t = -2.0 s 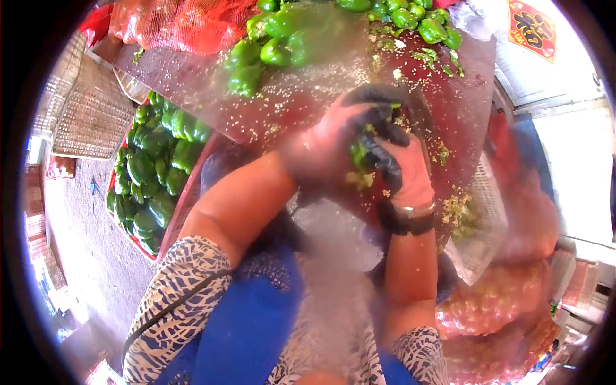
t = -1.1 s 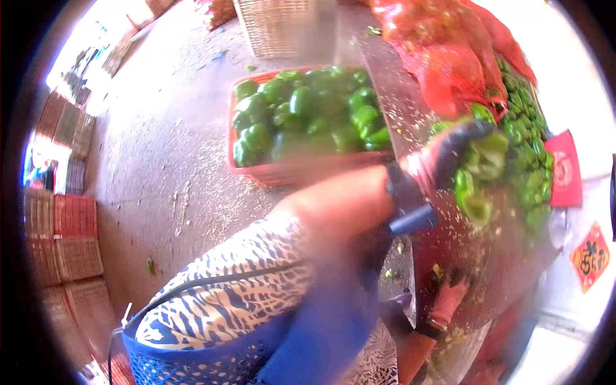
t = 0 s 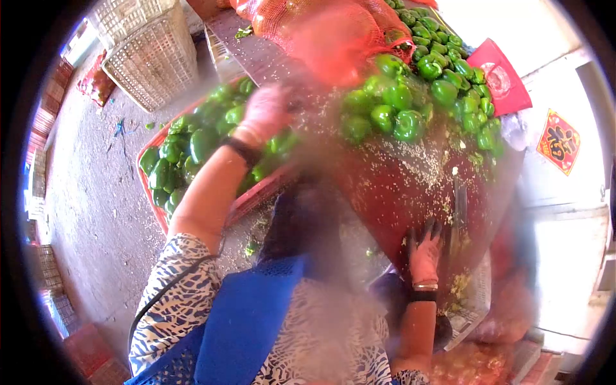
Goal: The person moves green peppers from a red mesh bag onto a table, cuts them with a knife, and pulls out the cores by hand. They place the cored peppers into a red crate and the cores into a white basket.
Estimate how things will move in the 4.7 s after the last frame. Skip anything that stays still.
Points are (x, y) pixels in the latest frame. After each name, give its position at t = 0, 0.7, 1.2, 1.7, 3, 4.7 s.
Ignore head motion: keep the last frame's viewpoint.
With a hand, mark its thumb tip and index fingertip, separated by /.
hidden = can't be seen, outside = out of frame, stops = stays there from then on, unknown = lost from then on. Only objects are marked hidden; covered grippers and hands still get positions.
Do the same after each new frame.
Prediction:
green bell pepper: (355, 129) (463, 219) (433, 225) (424, 216) (433, 208) hidden
left hand: (296, 113)/(299, 89) (463, 234)/(478, 215) (444, 208)/(452, 218) (434, 204)/(438, 207) (437, 211)/(452, 200) (393, 100)/(386, 88)
right hand: (412, 234)/(433, 219) (463, 255)/(483, 237) (438, 244)/(442, 227) (421, 233)/(437, 223) (475, 235)/(474, 225) (419, 242)/(442, 227)

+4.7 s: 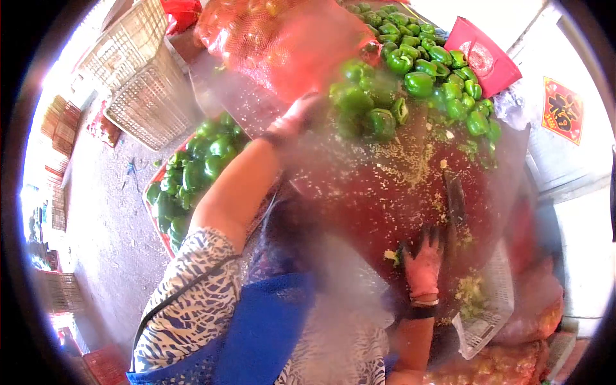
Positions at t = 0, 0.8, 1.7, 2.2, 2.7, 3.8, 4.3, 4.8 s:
narrow green pepper: hidden (400, 215) (397, 208) (395, 194) (382, 205) (356, 215) (381, 199) (403, 205)
left hand: (339, 104)/(337, 93) (414, 206)/(425, 182) (407, 208)/(436, 204) (400, 199)/(416, 186) (389, 191)/(405, 177) (377, 205)/(407, 191) (398, 205)/(406, 172) (406, 208)/(413, 178)
right hand: (405, 246)/(430, 227) (416, 221)/(418, 206) (411, 213)/(418, 192) (413, 208)/(425, 195) (399, 204)/(414, 179) (388, 216)/(392, 190) (387, 207)/(400, 190) (412, 208)/(412, 197)

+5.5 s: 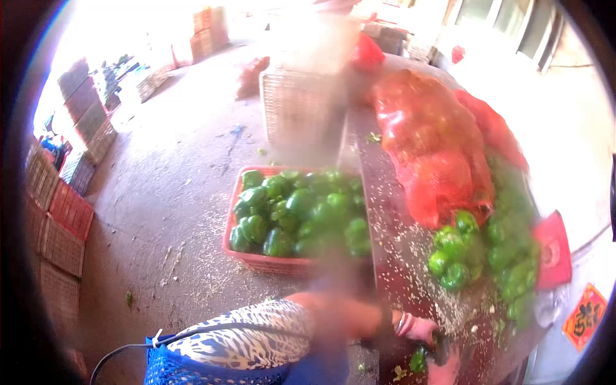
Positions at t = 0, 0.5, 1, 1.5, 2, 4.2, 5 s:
narrow green pepper: (418, 360) (418, 360) (418, 360) (418, 360) (436, 354) hidden hidden
left hand: (439, 339)/(445, 338) (433, 340)/(438, 340) (430, 340)/(434, 341) (422, 341)/(426, 342) (434, 334)/(437, 338) (288, 219)/(290, 209) (312, 227)/(312, 205)
right hand: (433, 354)/(451, 339) (419, 352)/(436, 338) (419, 347)/(440, 335) (429, 348)/(435, 341) (451, 358)/(454, 347) (403, 351)/(426, 347) (404, 354)/(427, 345)

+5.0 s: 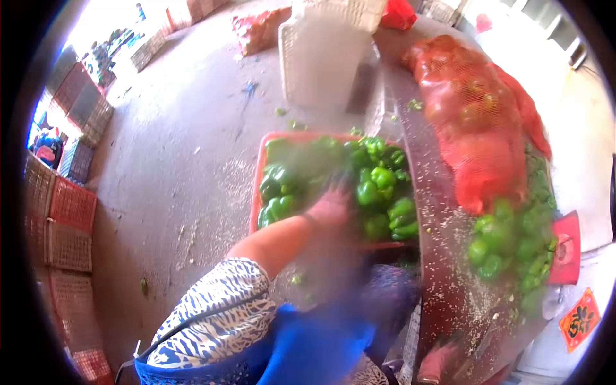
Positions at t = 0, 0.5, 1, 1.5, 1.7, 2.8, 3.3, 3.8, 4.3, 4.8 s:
small bright green pepper: (478, 250) (478, 250) (478, 250) (478, 250) (478, 250) (480, 254) (472, 294) stops
large green bell pepper: (502, 210) (502, 210) (502, 210) (502, 210) (502, 210) (502, 210) (502, 210) (494, 229) (482, 253) (470, 230)
pepper core scrap: (425, 357) (425, 357) (425, 357) (433, 373) hidden hidden hidden hidden hidden hidden
left hand: (354, 209)/(354, 182) (355, 212)/(354, 182) (350, 206)/(350, 180) (345, 232)/(353, 205) (346, 234)/(354, 207) (345, 239)/(356, 208) (347, 240)/(356, 206) (343, 240)/(352, 208) (345, 240)/(352, 209) (346, 221)/(354, 203)
right hand: (440, 343)/(461, 335) (437, 341)/(456, 337) (464, 372)/(473, 367) (436, 375)/(435, 366) outside (487, 235)/(503, 218) (495, 249)/(501, 244) (494, 216)/(495, 212) (479, 275)/(478, 270) outside/(484, 376)

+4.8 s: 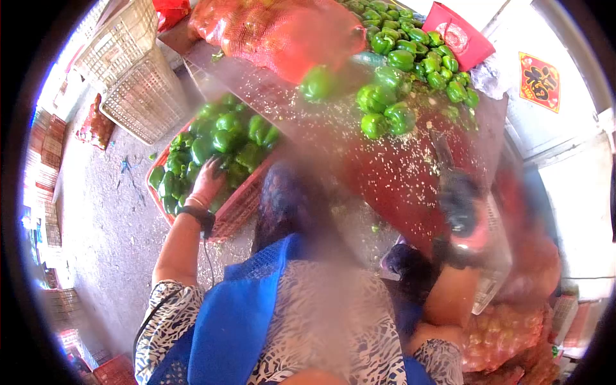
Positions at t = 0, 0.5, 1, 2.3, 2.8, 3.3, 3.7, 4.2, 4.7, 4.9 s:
cut-open green pepper: (389, 77) (389, 77) (382, 78) (375, 118) (373, 119) (371, 121) (310, 97) hidden hidden hidden
left hand: (223, 172)/(218, 157) (354, 97)/(359, 98) (375, 109)/(377, 104) (389, 118)/(394, 105) (387, 134)/(391, 124) (377, 109)/(384, 106) (338, 92)/(339, 85) (214, 126)/(208, 113) (235, 99)/(237, 85) (291, 83)/(298, 79)
right hand: (445, 193)/(444, 171) (438, 154)/(440, 151) (388, 76)/(398, 72) (397, 118)/(398, 111) (376, 148)/(377, 136) (409, 139)/(413, 130) (388, 119)/(390, 119) (429, 154)/(427, 157) (383, 73)/(394, 76) (387, 76)/(390, 83)

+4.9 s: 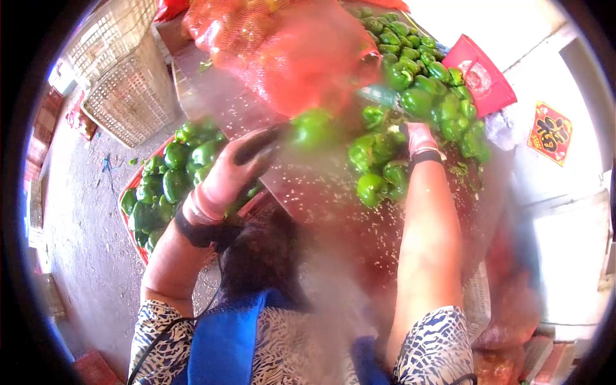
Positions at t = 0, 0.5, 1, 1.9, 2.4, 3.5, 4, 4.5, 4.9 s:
green pepper half: hidden (458, 168) (410, 255) (401, 260) (378, 259) (388, 255) (180, 124) hidden hidden
green pepper half: hidden (451, 156) (389, 258) (386, 210) stops
left hand: (274, 148)/(286, 137) (375, 181)/(383, 157) (392, 259)/(397, 234) (412, 253)/(422, 238) (386, 264)/(401, 243) (400, 252)/(413, 229) (181, 124)/(192, 116) (209, 144)/(205, 129) (209, 147)/(209, 126)
right hand: (398, 121)/(399, 128) (471, 182)/(468, 173) (422, 263)/(423, 256) (425, 262)/(431, 250) (374, 274)/(373, 255) (389, 271)/(402, 251) (434, 280)/(449, 264) (410, 271)/(413, 259) (409, 232)/(413, 221)

